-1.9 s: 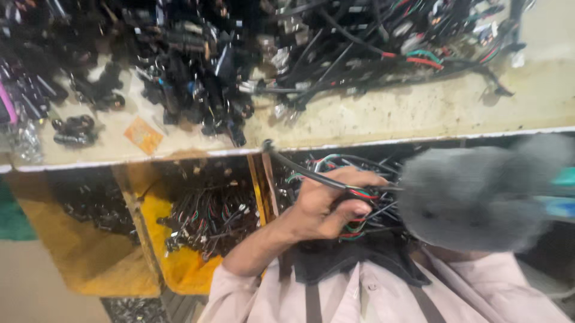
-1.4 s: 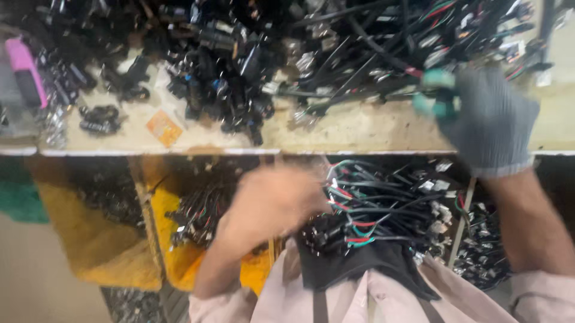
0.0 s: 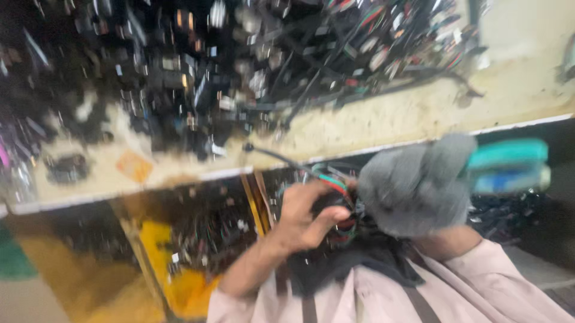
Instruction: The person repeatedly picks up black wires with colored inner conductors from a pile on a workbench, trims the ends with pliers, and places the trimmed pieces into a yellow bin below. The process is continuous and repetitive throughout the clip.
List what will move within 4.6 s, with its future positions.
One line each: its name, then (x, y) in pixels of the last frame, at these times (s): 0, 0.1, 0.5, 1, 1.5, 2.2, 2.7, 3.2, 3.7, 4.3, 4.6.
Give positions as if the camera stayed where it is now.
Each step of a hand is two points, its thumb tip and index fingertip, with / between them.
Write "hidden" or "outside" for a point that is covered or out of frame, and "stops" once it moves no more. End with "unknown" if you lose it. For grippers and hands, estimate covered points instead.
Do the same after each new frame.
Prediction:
teal-handled pliers: (499, 166) (462, 129) (371, 143) (364, 134) (364, 229) (420, 110) (335, 47) (421, 95) (433, 205) (383, 186) (359, 178)
black cable with colored wires: (296, 165) (309, 166) hidden hidden hidden hidden hidden hidden hidden hidden hidden
black cable with colored wires: hidden (309, 61) (306, 73) (328, 72) (321, 100) (300, 122) (414, 232) (374, 253) hidden hidden hidden
black ignition switch barrel: (331, 203) (351, 200) hidden hidden hidden hidden hidden hidden hidden hidden hidden
black ignition switch barrel: hidden hidden hidden (288, 160) (325, 186) (310, 210) hidden hidden hidden hidden hidden
left hand: (353, 209)/(351, 185) (358, 212)/(353, 162) (219, 134)/(229, 103) (306, 212)/(290, 163) (329, 203)/(331, 163) (334, 222)/(325, 149) (330, 267)/(334, 250) (341, 180)/(342, 172) (371, 185)/(381, 168) (250, 135)/(249, 111) (250, 136)/(234, 116)
right hand: (388, 198)/(384, 176) (363, 159)/(370, 138) (378, 140)/(366, 111) (377, 136)/(377, 115) (354, 201)/(353, 196) (349, 105)/(358, 101) (350, 51)/(344, 27) (381, 98)/(385, 93) (386, 182)/(393, 169) (428, 94)/(432, 82) (360, 146)/(365, 124)

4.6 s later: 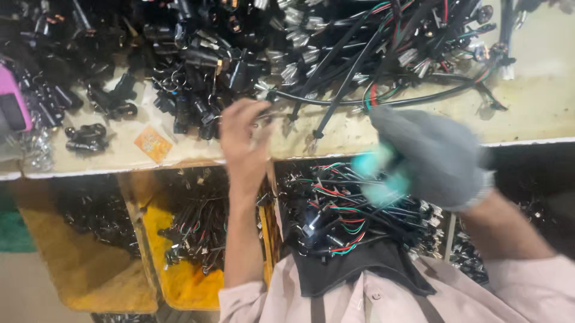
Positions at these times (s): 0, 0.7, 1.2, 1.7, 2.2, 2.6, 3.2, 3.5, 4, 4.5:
teal-handled pliers: (379, 177) (408, 118) (357, 240) (523, 195) (381, 98) (402, 110) (446, 126) (393, 210) (501, 139) (383, 7)
black cable with colored wires: hidden (345, 109) (310, 177) (326, 198) hidden hidden hidden hidden hidden hidden
black cable with colored wires: hidden hidden (346, 107) (346, 107) (327, 108) (347, 107) (350, 103) (313, 135) (322, 166) (357, 207)
black ignition switch barrel: (262, 117) (307, 176) (348, 177) (350, 207) hidden hidden hidden hidden hidden hidden
black ignition switch barrel: hidden hidden hidden hidden hidden (205, 115) (349, 172) (349, 174) (347, 206) hidden
left hand: (273, 127)/(261, 106) (318, 179)/(321, 169) (354, 188)/(366, 171) (368, 212)/(375, 179) (259, 135)/(248, 113) (203, 133)/(201, 101) (363, 179)/(371, 164) (359, 180)/(366, 166) (366, 218)/(365, 186) (318, 215)/(329, 195)
right hand: (382, 146)/(391, 125) (404, 123)/(419, 112) (367, 205)/(359, 191) (413, 215)/(400, 179) (390, 112)/(399, 92) (417, 100)/(410, 93) (405, 139)/(398, 137) (378, 205)/(374, 192) (455, 161)/(452, 163) (375, 24)/outside

